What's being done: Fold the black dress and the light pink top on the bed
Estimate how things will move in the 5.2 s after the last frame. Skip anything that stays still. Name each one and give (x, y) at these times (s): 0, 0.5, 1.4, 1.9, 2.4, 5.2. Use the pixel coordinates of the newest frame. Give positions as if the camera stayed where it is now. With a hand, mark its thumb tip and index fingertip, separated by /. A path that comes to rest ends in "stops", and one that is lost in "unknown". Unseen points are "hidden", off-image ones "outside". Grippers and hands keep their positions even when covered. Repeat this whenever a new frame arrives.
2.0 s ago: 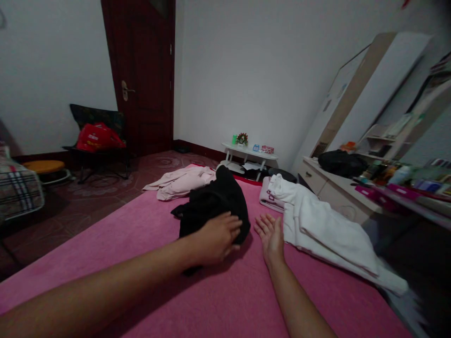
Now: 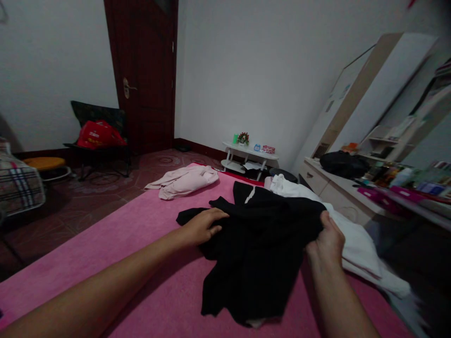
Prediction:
black long-sleeved dress: (257, 246) (261, 252) (259, 247) (214, 233) (235, 214) (243, 197)
left hand: (222, 228)/(231, 217) (223, 248)/(238, 236) (210, 199)/(205, 201) (163, 166)/(172, 171) (194, 189)/(190, 190) (174, 94)/(179, 84)
right hand: (322, 209)/(320, 210) (326, 212)/(334, 212) (305, 217)/(300, 215) (243, 249)/(238, 229) (266, 219)/(263, 223) (354, 165)/(361, 159)

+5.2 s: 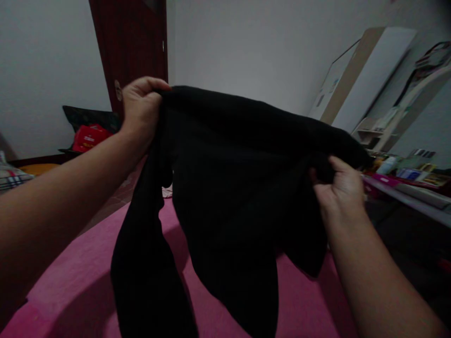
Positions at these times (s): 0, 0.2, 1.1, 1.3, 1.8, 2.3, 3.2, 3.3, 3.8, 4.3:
black long-sleeved dress: (233, 188) (235, 212) (226, 211) (216, 249) (214, 258) (225, 251) (227, 230) (224, 220) (215, 215) (228, 219)
left hand: (166, 101)/(171, 91) (192, 153)/(196, 150) (197, 224)/(197, 230) (166, 285)/(169, 295) (221, 229)/(230, 216) (224, 226)/(227, 214) (209, 171)/(210, 162) (211, 175)/(213, 159) (176, 203)/(180, 186) (151, 199)/(164, 192)
right hand: (326, 156)/(331, 150) (283, 180)/(292, 169) (264, 274)/(253, 266) outside (224, 226)/(220, 206) (262, 213)/(260, 214) unknown

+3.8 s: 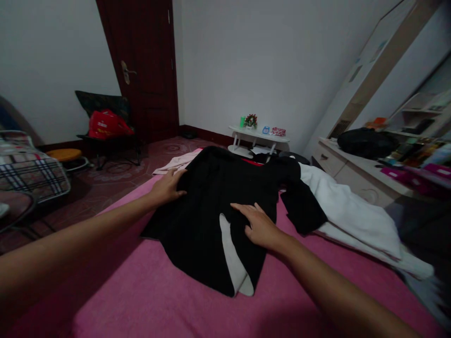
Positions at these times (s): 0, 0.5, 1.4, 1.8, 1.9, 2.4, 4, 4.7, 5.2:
black long-sleeved dress: (225, 205) (240, 211) (234, 240) (229, 259) (229, 259) (229, 259) hidden (227, 257) (234, 257)
left hand: (184, 190)/(188, 173) (158, 186)/(171, 178) unknown
right hand: (250, 227)/(232, 205) (312, 262)/(303, 260) unknown

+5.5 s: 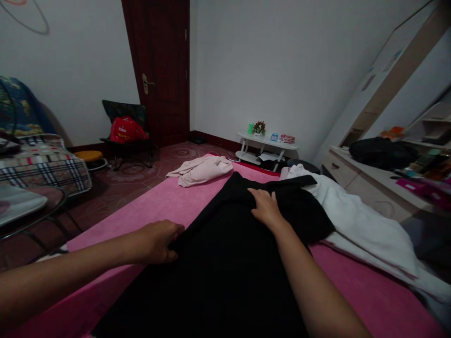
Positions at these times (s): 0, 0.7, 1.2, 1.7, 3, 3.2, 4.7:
black long-sleeved dress: (236, 252) (261, 254) (266, 253) (255, 242) (255, 242) (255, 242) (264, 252)
left hand: (174, 253)/(181, 242) (232, 281)/(229, 272) (245, 243)/(253, 248) (241, 223)/(244, 208) (228, 210)/(236, 202) (235, 204)/(241, 198) (251, 206)/(254, 200)
right hand: (257, 206)/(249, 190) (282, 194)/(276, 193) (261, 203)/(259, 201) (243, 187)/(245, 185) (232, 255)/(225, 231) (240, 269)/(230, 258) (354, 176)/(341, 163)

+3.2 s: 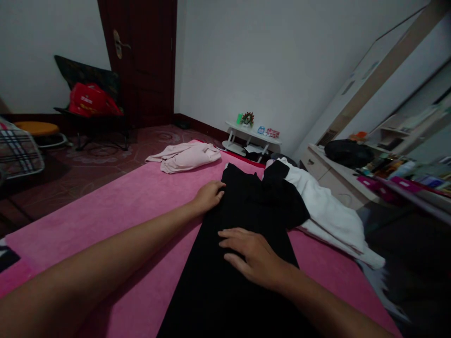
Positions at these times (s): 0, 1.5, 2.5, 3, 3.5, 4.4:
black long-sleeved dress: (240, 249) (248, 237) (248, 232) (250, 224) (251, 226) (244, 232)
left hand: (224, 192)/(229, 186) (239, 195)/(242, 189) (246, 186)/(243, 173) (250, 167)/(245, 161) (242, 177)/(249, 169) (240, 190)/(234, 171)
right hand: (227, 256)/(218, 246) (336, 171)/(326, 158) (237, 298)/(244, 302) (206, 293)/(205, 289) (201, 296)/(201, 290) (282, 257)/(285, 233)

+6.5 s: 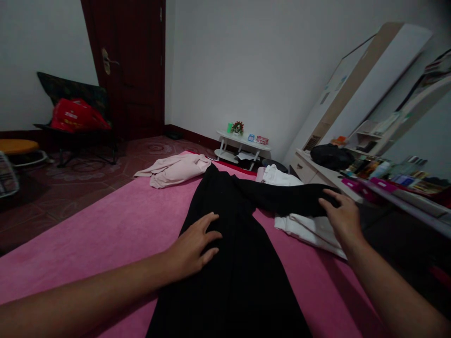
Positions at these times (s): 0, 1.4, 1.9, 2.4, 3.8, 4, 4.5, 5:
black long-sleeved dress: (233, 249) (217, 254) (219, 246) hidden (195, 245) (193, 244) (195, 251) (234, 260)
left hand: (214, 248)/(222, 237) (171, 266)/(193, 232) (230, 227)/(236, 215) (231, 229)/(237, 227) (195, 148)/(205, 151) (175, 159)/(181, 163) (162, 243)/(190, 241) (191, 280)/(212, 284)
right hand: (316, 201)/(320, 192) (268, 228)/(256, 225) (303, 190)/(306, 193) unknown

